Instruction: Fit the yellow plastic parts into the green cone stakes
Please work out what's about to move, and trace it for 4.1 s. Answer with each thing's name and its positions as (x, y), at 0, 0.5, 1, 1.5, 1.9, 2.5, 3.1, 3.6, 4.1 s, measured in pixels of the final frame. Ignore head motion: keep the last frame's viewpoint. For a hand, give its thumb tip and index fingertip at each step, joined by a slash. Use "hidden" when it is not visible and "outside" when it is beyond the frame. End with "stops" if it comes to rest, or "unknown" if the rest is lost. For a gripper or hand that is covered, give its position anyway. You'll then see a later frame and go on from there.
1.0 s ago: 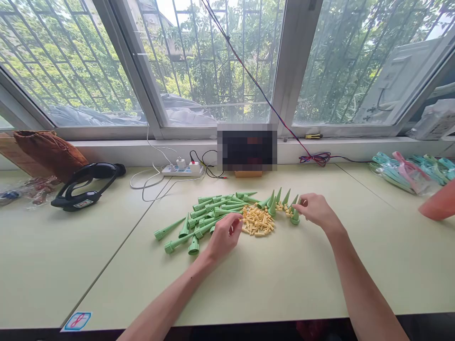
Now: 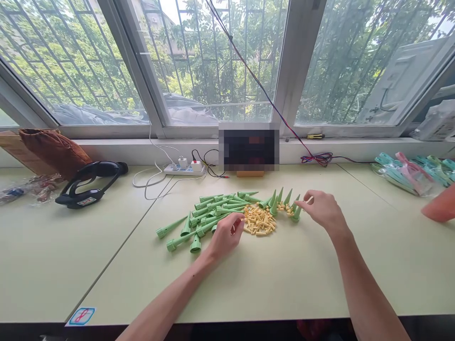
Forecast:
green cone stake: hidden hidden hidden (234, 213) (234, 215) (237, 203) (247, 222) (251, 224) (246, 217)
small yellow plastic part: hidden hidden hidden hidden (247, 221) (249, 210) (255, 208) stops
left hand: (244, 222)/(246, 222) (243, 221)/(246, 221) (228, 212)/(232, 207) (223, 215)/(230, 209) (222, 213)/(229, 207) (232, 211)/(234, 205) (245, 216)/(251, 217) (250, 223)/(256, 222) (249, 221)/(248, 226)
right hand: (298, 201)/(305, 204) (258, 209)/(259, 217) (251, 218)/(249, 223) (249, 220)/(250, 227) (248, 221)/(249, 228) (250, 213)/(247, 211) (256, 206)/(258, 210) (256, 206)/(259, 212) (256, 207)/(255, 211)

